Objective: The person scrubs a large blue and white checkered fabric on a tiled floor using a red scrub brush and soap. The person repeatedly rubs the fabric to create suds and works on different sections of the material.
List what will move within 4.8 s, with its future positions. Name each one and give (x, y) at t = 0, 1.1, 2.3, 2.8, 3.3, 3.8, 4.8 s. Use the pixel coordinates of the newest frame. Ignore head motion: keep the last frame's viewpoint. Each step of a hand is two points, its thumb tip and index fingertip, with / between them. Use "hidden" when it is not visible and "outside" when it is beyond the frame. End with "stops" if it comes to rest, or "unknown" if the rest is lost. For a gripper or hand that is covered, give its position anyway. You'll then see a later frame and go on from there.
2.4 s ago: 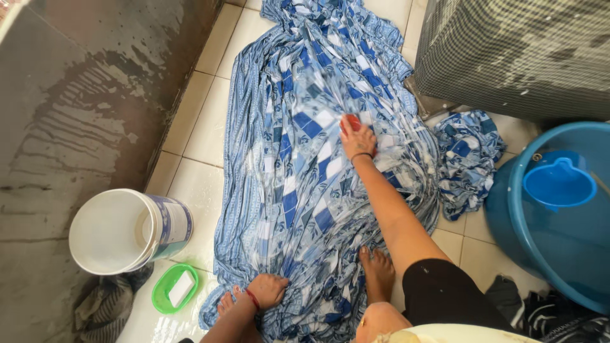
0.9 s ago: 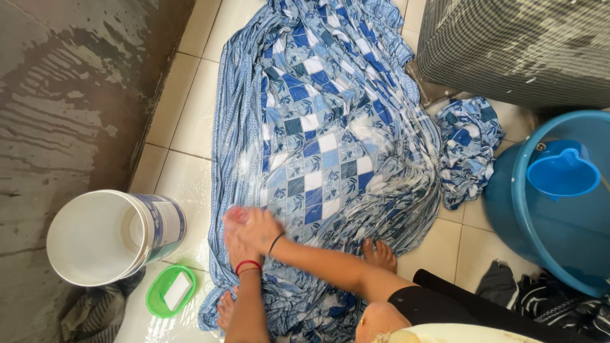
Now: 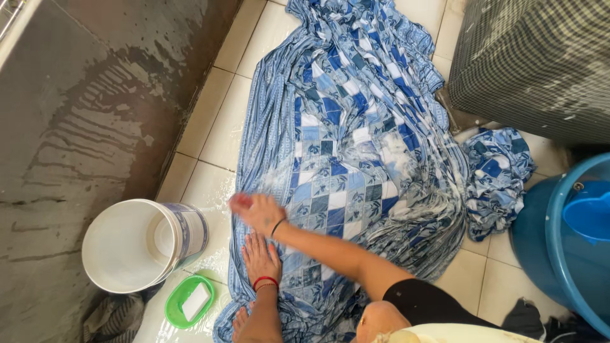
red scrub brush: (243, 203) (319, 103) (332, 219) (331, 217) (341, 237) (248, 251) (282, 83)
large blue and white checkered fabric: (343, 171) (343, 166) (361, 188) (356, 186) (349, 198) (336, 176) (346, 154)
left hand: (272, 246)/(257, 231) (280, 249)/(263, 234) (283, 234)/(275, 235) (281, 227)/(278, 227) (231, 265)/(226, 254) (241, 258)/(223, 253) (244, 258)/(227, 246)
right hand: (244, 207)/(242, 198) (310, 113)/(309, 95) (331, 228)/(341, 201) (328, 236)/(337, 200) (346, 261)/(341, 221) (251, 252)/(236, 245) (269, 97)/(271, 87)

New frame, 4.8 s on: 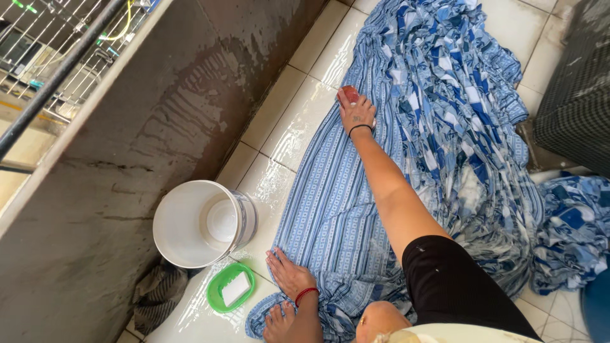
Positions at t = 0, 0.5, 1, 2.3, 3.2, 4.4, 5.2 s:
red scrub brush: (350, 95) (345, 169) (307, 263) (411, 231) (333, 245) (332, 244) (380, 205)
large blue and white checkered fabric: (405, 176) (390, 192) (390, 194) (403, 205) (387, 209) (389, 202) (387, 200)
left hand: (288, 261)/(273, 246) (286, 259)/(268, 252) (280, 258)/(263, 251) (356, 217)/(353, 211) (309, 251)/(300, 234) (304, 249)/(294, 231) (303, 252)/(290, 236)
right hand: (334, 107)/(338, 98) (342, 173)/(348, 176) (312, 259)/(305, 246) (407, 246)/(421, 220) (333, 250)/(340, 238) (326, 250)/(324, 240) (378, 208)/(381, 211)

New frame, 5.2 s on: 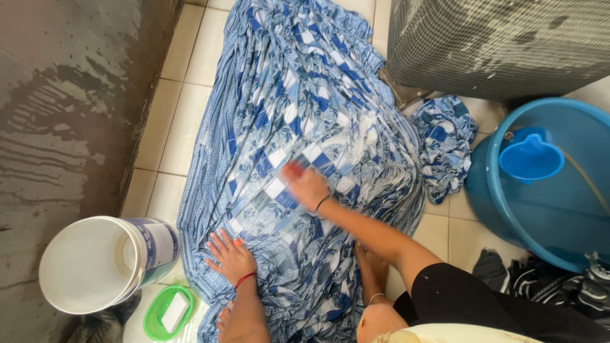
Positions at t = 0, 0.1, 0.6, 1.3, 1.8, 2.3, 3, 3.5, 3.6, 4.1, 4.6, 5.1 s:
red scrub brush: (293, 172) (348, 129) (386, 154) (292, 148) (256, 206) (256, 205) (237, 199) (321, 94) (264, 141) (322, 76) (224, 168) (307, 149)
large blue and white checkered fabric: (300, 167) (303, 166) (303, 173) (309, 169) (307, 167) (308, 161) (307, 158) (308, 152) (309, 151) (309, 153) (310, 149) (307, 156)
left hand: (236, 238)/(220, 227) (238, 241)/(222, 230) (265, 258)/(267, 254) (238, 220)/(225, 208) (236, 222)/(223, 210) (239, 221)/(226, 209) (236, 221)/(222, 209) (236, 222)/(222, 209) (237, 221)/(223, 208) (235, 220)/(221, 209) (234, 219)/(218, 208) (250, 217)/(213, 212)
right hand: (290, 175)/(296, 177) (335, 139)/(341, 124) (373, 163)/(380, 139) (292, 154)/(302, 159) (257, 211)/(253, 199) (262, 192)/(272, 199) (241, 187)/(247, 188) (311, 107)/(315, 96) (267, 151)/(269, 148) (306, 80)/(314, 70) (223, 170)/(237, 177) (304, 158)/(310, 142)

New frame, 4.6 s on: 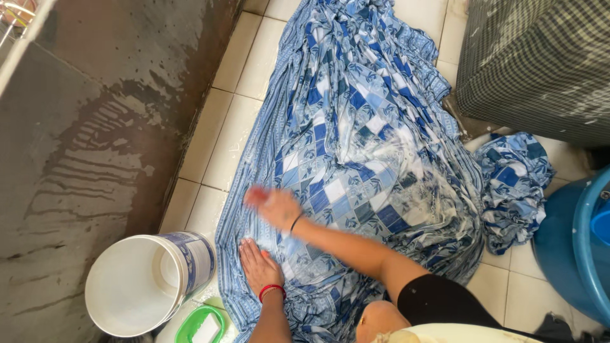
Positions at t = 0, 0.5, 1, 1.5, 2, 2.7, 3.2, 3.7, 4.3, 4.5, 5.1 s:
red scrub brush: (257, 196) (344, 181) (333, 249) (373, 233) (401, 217) (345, 199) (286, 248) (431, 176) (305, 268) (412, 196) (369, 196)
large blue and white checkered fabric: (348, 181) (344, 189) (347, 215) (344, 213) (344, 202) (342, 197) (335, 197) (337, 203) stops
left hand: (263, 251)/(248, 238) (280, 251)/(243, 243) (307, 264)/(293, 247) (311, 252)/(310, 243) (247, 236)/(245, 229) (263, 246)/(258, 253) (247, 236)/(242, 245) (253, 232)/(250, 237) (265, 272)/(261, 284) (260, 271)/(256, 283) (258, 271)/(254, 283)
right hand: (256, 200)/(269, 205) (340, 189)/(348, 174) (338, 270)/(346, 242) (361, 243)/(384, 223) (396, 231)/(416, 206) (348, 202)/(352, 216) (294, 245)/(292, 233) (418, 187)/(432, 167) (305, 276)/(303, 259) (402, 199)/(406, 201) (364, 198)/(368, 217)

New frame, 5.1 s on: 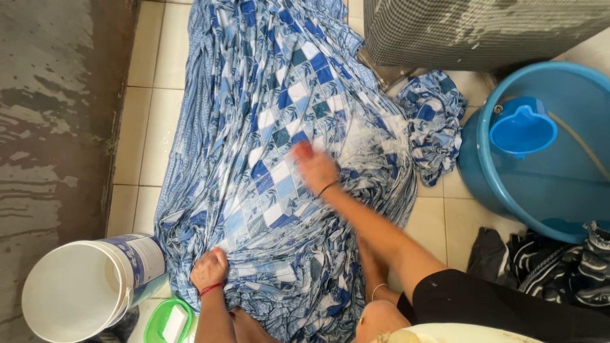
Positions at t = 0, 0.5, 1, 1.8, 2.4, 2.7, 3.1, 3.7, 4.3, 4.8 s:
red scrub brush: (303, 152) (292, 159) (306, 108) (282, 112) (290, 108) (238, 146) (218, 103) (216, 153) (231, 255) (312, 89)
large blue and white checkered fabric: (286, 167) (283, 176) (282, 173) (283, 157) (274, 165) (279, 164) (271, 150) (269, 152) (271, 151) (265, 137)
left hand: (215, 249)/(214, 261) (281, 234)/(273, 239) (279, 263)/(274, 272) (242, 179)/(222, 180) (185, 192)/(170, 182) (214, 225)/(189, 221) (203, 239)/(180, 231) (204, 236)/(181, 229) (204, 237)/(182, 230) (250, 164)/(232, 155)
right hand: (297, 155)/(308, 173) (291, 171)/(289, 164) (292, 117)/(294, 104) (275, 120)/(278, 92) (283, 121)/(289, 93) (235, 158)/(236, 147) (219, 115)/(222, 108) (215, 155)/(234, 155) (225, 248)/(224, 241) (307, 101)/(307, 77)

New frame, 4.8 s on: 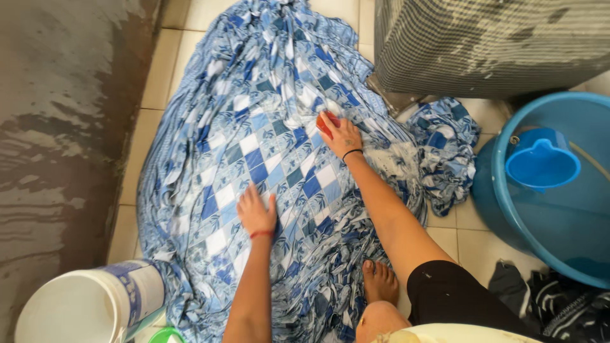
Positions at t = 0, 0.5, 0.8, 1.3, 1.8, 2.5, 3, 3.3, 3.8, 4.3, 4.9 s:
red scrub brush: (328, 124) (345, 168) (299, 222) (243, 228) (285, 229) (361, 165) (275, 259) (379, 167) (268, 222) (267, 207) (338, 133)
large blue and white checkered fabric: (281, 171) (284, 180) (288, 188) (286, 184) (286, 190) (289, 189) (291, 192) (287, 193) (287, 194) (286, 192) (281, 188)
left hand: (266, 198)/(248, 189) (262, 182)/(262, 172) (194, 193)/(194, 190) (209, 190)/(204, 182) (304, 283)/(291, 283) (292, 265)/(280, 265) (252, 254)/(241, 239) (238, 254)/(227, 239) (235, 260)/(224, 244) (234, 260)/(223, 243) (237, 254)/(230, 238)
right hand: (323, 136)/(323, 113) (338, 179)/(347, 154) (293, 232)/(297, 212) (243, 239)/(246, 216) (282, 240)/(282, 221) (354, 178)/(361, 156) (280, 254)/(275, 248) (367, 174)/(375, 168) (270, 217)/(281, 221) (266, 214)/(280, 215) (332, 148)/(335, 124)

